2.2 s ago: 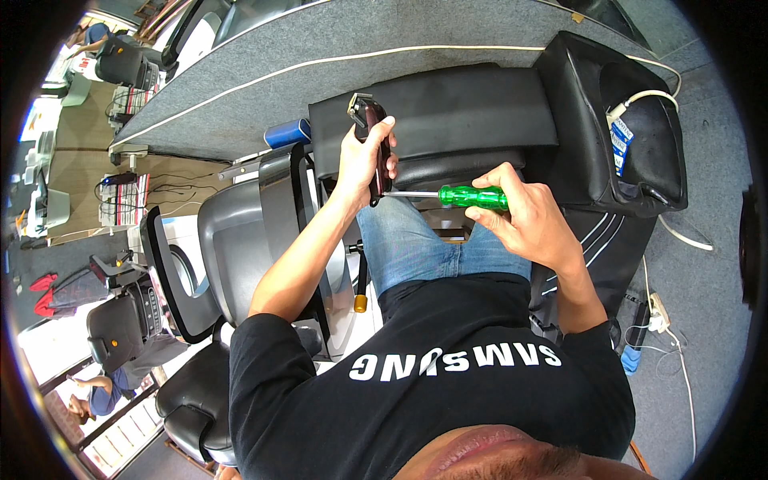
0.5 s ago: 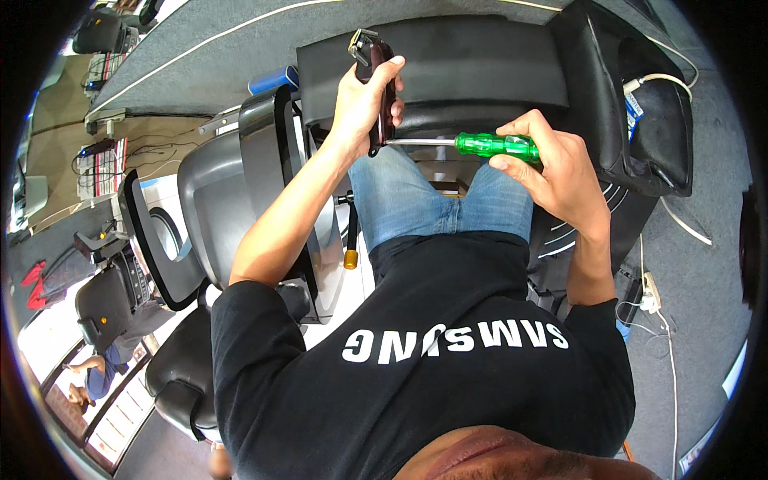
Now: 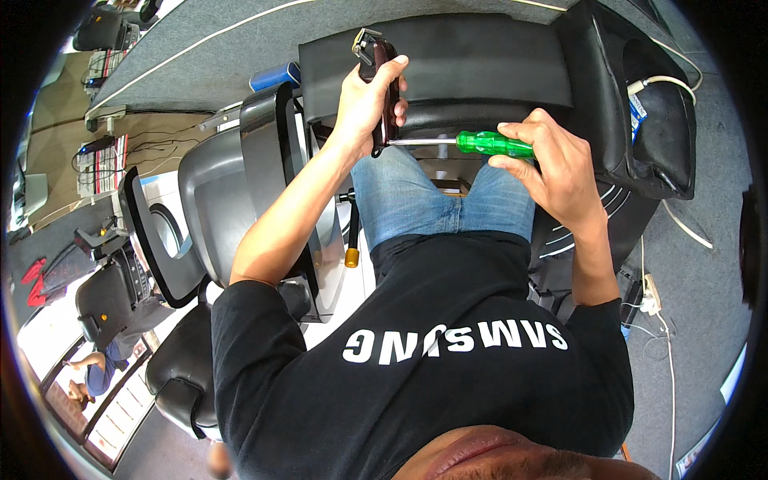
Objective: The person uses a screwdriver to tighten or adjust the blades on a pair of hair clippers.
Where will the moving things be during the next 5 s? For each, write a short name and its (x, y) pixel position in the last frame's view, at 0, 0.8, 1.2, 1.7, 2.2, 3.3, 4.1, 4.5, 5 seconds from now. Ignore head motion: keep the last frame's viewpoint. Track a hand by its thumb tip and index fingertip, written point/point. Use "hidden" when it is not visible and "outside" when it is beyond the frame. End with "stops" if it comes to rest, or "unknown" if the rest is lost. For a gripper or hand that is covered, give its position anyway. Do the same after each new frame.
maroon hair clipper: (383, 89) (372, 84) (377, 86) (381, 86) (379, 85) (371, 83) stops
left hand: (404, 60)/(391, 73) (392, 53)/(382, 67) (398, 56)/(386, 69) (404, 60)/(388, 71) (401, 57)/(388, 68) (390, 51)/(384, 66) (388, 50)/(382, 64) (391, 51)/(386, 65) (384, 49)/(389, 59)
right hand: (492, 161)/(512, 134) (490, 162)/(506, 142) (485, 152)/(481, 128) (484, 150)/(493, 127) (477, 157)/(484, 136) (463, 153)/(477, 138) (463, 156)/(477, 140) (467, 152)/(478, 134) (465, 143)/(479, 139)

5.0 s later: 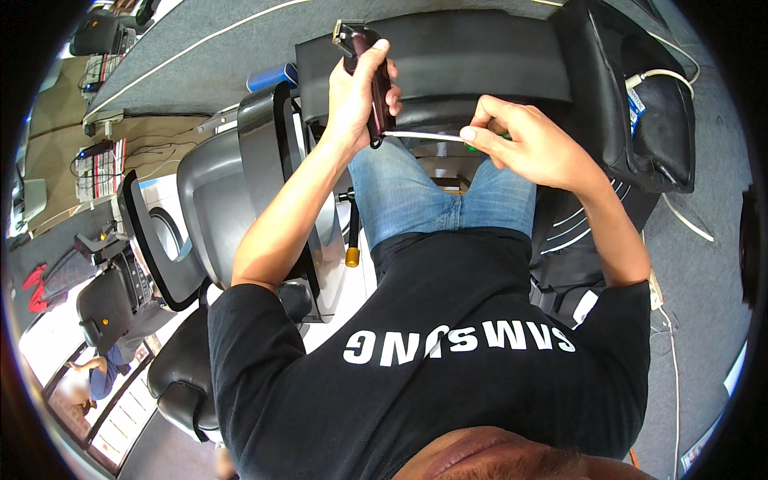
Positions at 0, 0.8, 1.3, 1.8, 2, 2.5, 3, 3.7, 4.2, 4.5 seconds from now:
maroon hair clipper: (372, 79) (363, 82) (368, 82) (387, 84) (391, 86) (398, 88) (402, 86) (413, 91) (368, 79) (352, 76)
green-handled screwdriver: (464, 139) (487, 148) (507, 120) (497, 118) (493, 120) (492, 119) (497, 128) (496, 148) (494, 136) (461, 161)
left hand: (382, 45)/(388, 55) (342, 40)/(384, 47) (355, 43)/(395, 51) (396, 67)/(412, 74) (406, 73)/(410, 91) (421, 93)/(425, 86) (434, 104)/(420, 86) (436, 120)/(424, 89) (370, 51)/(393, 47) (346, 43)/(367, 41)
right hand: (466, 138)/(480, 135) (521, 162)/(513, 144) (550, 149)/(538, 120) (516, 148)/(504, 115) (508, 145)/(503, 112) (504, 142)/(502, 111) (509, 153)/(501, 130) (514, 142)/(492, 169) (501, 158)/(492, 149) (469, 177)/(470, 159)

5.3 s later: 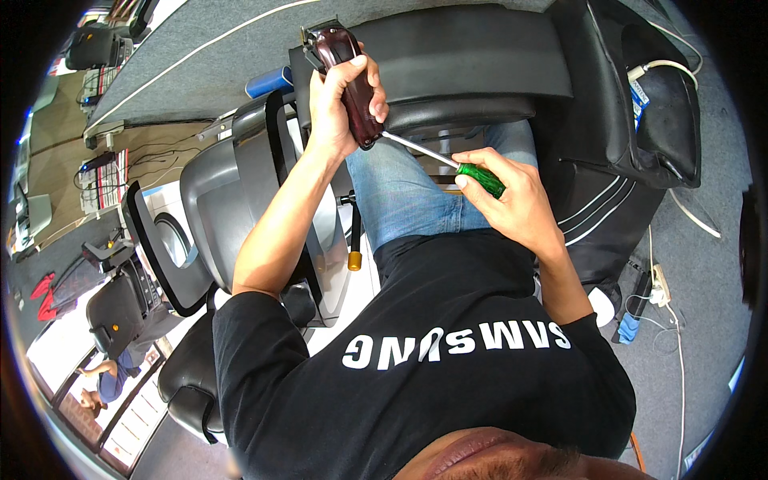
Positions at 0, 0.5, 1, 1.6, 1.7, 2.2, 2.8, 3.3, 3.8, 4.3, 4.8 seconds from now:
maroon hair clipper: (348, 82) (381, 80) (355, 80) (347, 80) (347, 80) (355, 80) (352, 82) (355, 83) (357, 80) (353, 80) (362, 81)
green-handled screwdriver: (454, 164) (448, 170) (454, 189) (440, 168) (440, 168) (444, 170) (456, 140) (456, 142) (454, 146) (450, 149) (449, 160)
left hand: (356, 60)/(364, 48) (419, 102)/(397, 66) (373, 66)/(375, 54) (361, 56)/(359, 57) (362, 56)/(359, 57) (372, 62)/(368, 69) (369, 58)/(362, 64) (374, 61)/(363, 67) (382, 63)/(361, 59) (382, 62)/(363, 61) (390, 66)/(367, 61)
right hand: (461, 180)/(461, 160) (454, 185)/(450, 166) (457, 180)/(437, 175) (450, 183)/(433, 154) (451, 183)/(433, 154) (451, 184)/(439, 153) (488, 160)/(490, 142) (482, 147)/(498, 134) (476, 171)/(486, 152) (461, 162)/(472, 146) (450, 175)/(460, 157)

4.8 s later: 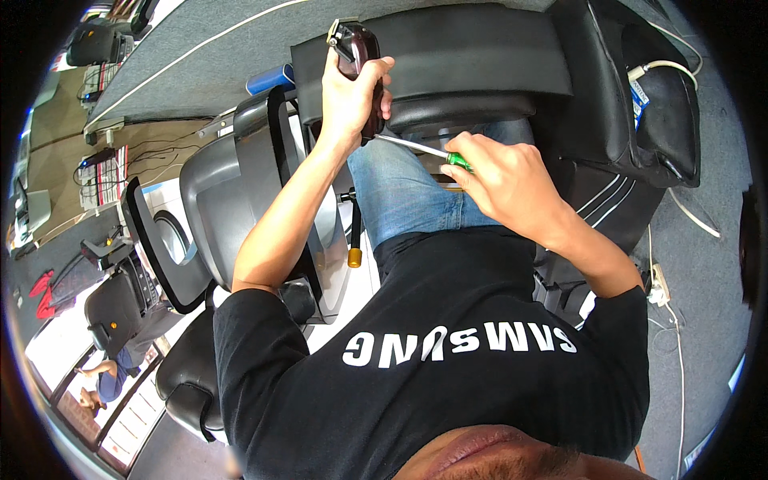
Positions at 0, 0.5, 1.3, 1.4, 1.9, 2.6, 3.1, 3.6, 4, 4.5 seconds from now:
maroon hair clipper: (364, 78) (369, 82) (388, 88) (387, 89) (392, 85) (401, 91) stops
green-handled screwdriver: (450, 156) (471, 160) (491, 104) (491, 105) (491, 111) (496, 124) (486, 125) (488, 125) stops
left hand: (391, 64)/(369, 59) (384, 59)/(389, 54) (405, 79)/(403, 68) (408, 80)/(404, 64) (427, 92)/(408, 56) (434, 108)/(415, 81) (430, 107)/(416, 69) (431, 104)/(416, 72) (430, 106)/(416, 66) (429, 105)/(415, 61)
right hand: (451, 171)/(461, 153) (481, 176)/(474, 162) (503, 128)/(502, 104) (505, 129)/(504, 104) (500, 133)/(500, 111) (498, 140)/(513, 125) (492, 140)/(500, 146) (497, 139)/(499, 139) (496, 140)/(506, 124) (504, 138)/(505, 138)

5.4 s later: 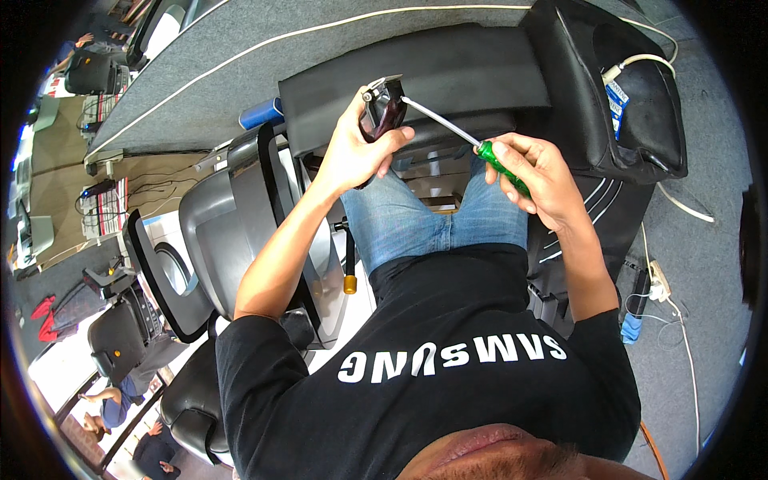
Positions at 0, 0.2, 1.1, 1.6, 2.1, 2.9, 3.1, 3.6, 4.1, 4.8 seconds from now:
left hand: (411, 134)/(396, 94) (410, 133)/(395, 93) (412, 135)/(397, 100) (414, 138)/(399, 104) (419, 139)/(401, 114) (419, 137)/(400, 112) (418, 137)/(400, 112) (415, 142)/(402, 105) stops
right hand: (494, 148)/(482, 152) (483, 160)/(493, 139) (486, 163)/(496, 144) (484, 152)/(497, 141) (478, 160)/(491, 154) (476, 162)/(490, 148) (476, 160)/(488, 151) (480, 160)/(489, 150) (480, 155)/(489, 141) (478, 165)/(485, 154)

